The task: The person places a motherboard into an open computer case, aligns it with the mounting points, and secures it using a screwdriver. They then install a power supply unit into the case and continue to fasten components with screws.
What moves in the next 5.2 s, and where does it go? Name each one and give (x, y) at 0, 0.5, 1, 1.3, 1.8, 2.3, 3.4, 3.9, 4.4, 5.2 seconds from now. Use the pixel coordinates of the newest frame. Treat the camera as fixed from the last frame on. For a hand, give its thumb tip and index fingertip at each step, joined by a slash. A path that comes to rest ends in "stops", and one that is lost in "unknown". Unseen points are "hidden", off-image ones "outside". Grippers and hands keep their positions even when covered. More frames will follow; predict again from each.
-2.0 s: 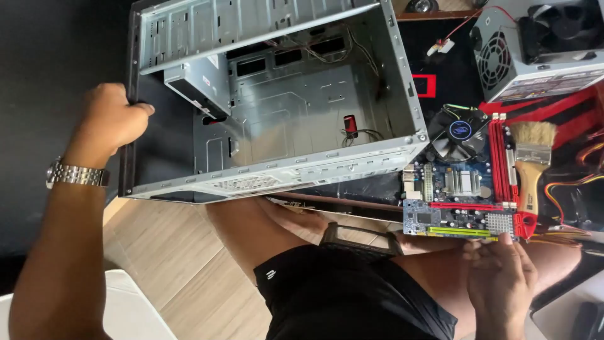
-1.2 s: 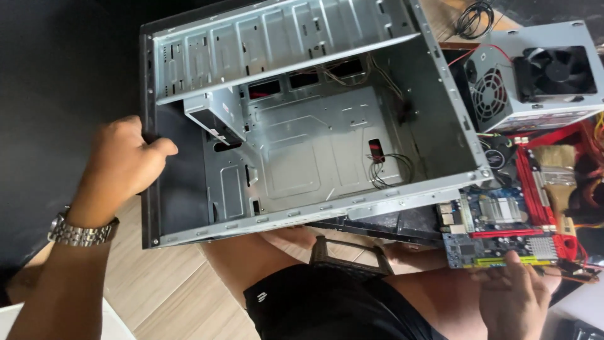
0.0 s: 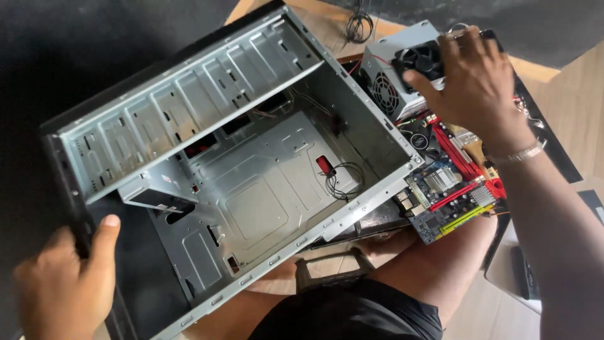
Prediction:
open metal computer case: (231, 179) (241, 190) (241, 190) (241, 190) (254, 181) (306, 158) (251, 156) (274, 156) (274, 156) (248, 163)
black case fan with red lead: (422, 62) (446, 49) (329, 131) (293, 148) (222, 127) (215, 230) (234, 247) (270, 194) (602, 85) (482, 110)
left hand: (109, 222)/(87, 256) (158, 190)/(124, 173) (331, 165)/(334, 137) (281, 150)/(292, 146) (217, 146)/(235, 121) (238, 245)/(221, 238) (265, 268)/(239, 240) (279, 243)/(264, 215) (379, 239)/(378, 199) (233, 296)/(209, 288)
right hand: (406, 77)/(438, 36) (446, 90)/(498, 26) (336, 207)/(375, 127) (334, 189)/(333, 138) (339, 177)/(377, 198) (358, 183)/(368, 183) (543, 154)/(533, 145) (518, 256)/(520, 190) (602, 76)/(600, 78) (488, 98)/(500, 88)

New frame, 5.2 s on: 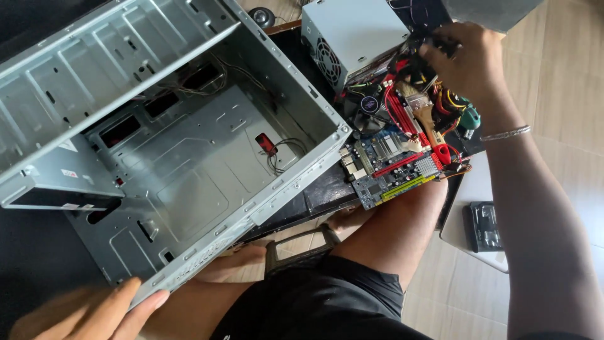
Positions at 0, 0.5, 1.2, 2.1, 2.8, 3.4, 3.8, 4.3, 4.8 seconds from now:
open metal computer case: (160, 146) (160, 147) (146, 181) stops
black case fan with red lead: (422, 62) (414, 65) (397, 69) stops
blue motherboard with CPU cooler: (389, 144) (389, 144) (386, 137) (401, 55) (442, 16) (81, 76) outside (112, 102) (145, 108)
left hand: (166, 293)/(134, 290) (162, 299)/(122, 302) (311, 305)/(311, 286) (394, 207)/(354, 159) (430, 155)/(397, 61) (110, 202)/(75, 210) outside (145, 265)/(67, 224) (180, 194)/(145, 197)
right hand: (423, 48)/(434, 35) (369, 119)/(365, 71) (362, 137)/(330, 87) (400, 71)/outside outside (236, 96)/outside (209, 73)/outside outside outside

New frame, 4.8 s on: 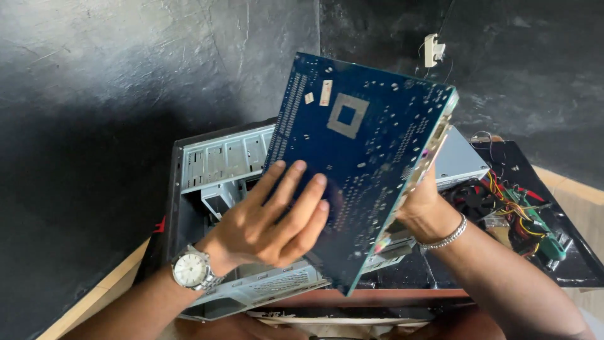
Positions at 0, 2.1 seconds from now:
open metal computer case: (283, 212) (276, 250)
blue motherboard with CPU cooler: (354, 165) (293, 229)
left hand: (331, 215)/(329, 204) (244, 205)/(208, 209)
right hand: (388, 111)/(346, 109) (267, 272)/(253, 234)

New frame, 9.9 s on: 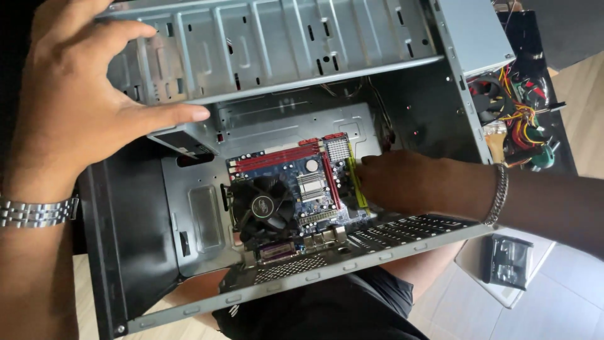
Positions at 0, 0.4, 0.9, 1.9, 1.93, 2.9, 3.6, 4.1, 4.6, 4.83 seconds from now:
open metal computer case: (283, 151) (287, 148) (292, 134) (297, 130) (304, 123) (283, 124) stops
black case fan with red lead: (483, 99) (483, 99) (483, 99) (483, 99) (483, 99) (483, 99) (526, 79) outside (457, 189) (448, 181)
blue motherboard with CPU cooler: (297, 195) (297, 195) (308, 190) (304, 191) (306, 191) (313, 182) stops
small coil of thin wire: (434, 157) (461, 137) (458, 114) stops
left hand: (196, 113)/(147, 41) (198, 114)/(147, 34) (318, 199)/(327, 141) (325, 173)/(317, 164) (327, 173)/(319, 160) (363, 186)/(380, 135) (358, 246)/(376, 188) outside (456, 146)/(444, 156) (433, 119)/(431, 146)
right hand: (384, 192)/(364, 181) (514, 121)/(482, 128) (507, 139)/(496, 132) (471, 261)/(466, 229) (482, 261)/(472, 223) (506, 122)/(541, 104) (501, 100)/(530, 84) outside (492, 243)/(543, 152) (455, 214)/(470, 135)

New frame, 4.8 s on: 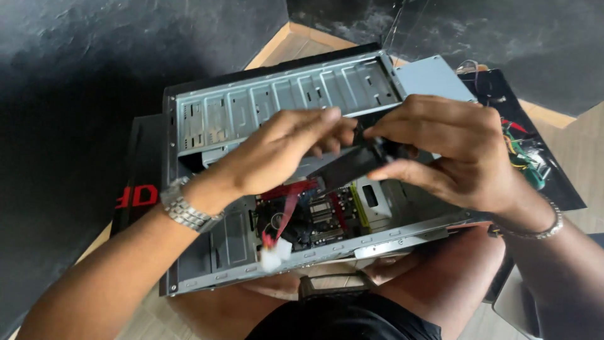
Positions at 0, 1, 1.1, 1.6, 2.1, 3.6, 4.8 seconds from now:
open metal computer case: (297, 175) (304, 172) (307, 172) (298, 172) (294, 172) (296, 150) (295, 169)
black case fan with red lead: (357, 159) (329, 217) (320, 225) (303, 232) (304, 238) (293, 230) (312, 236)
left hand: (332, 123)/(361, 149) (334, 216)/(340, 216) (330, 224)/(321, 236) (319, 233)/(329, 230) (318, 277)/(315, 256) (296, 260)/(310, 232) (306, 259)/(328, 244)
right hand: (372, 182)/(371, 136) (350, 258)/(374, 236) (341, 255)/(368, 234) (338, 253)/(368, 231) (343, 252)/(364, 226) (564, 264)/(563, 266) (480, 287)/(472, 284)

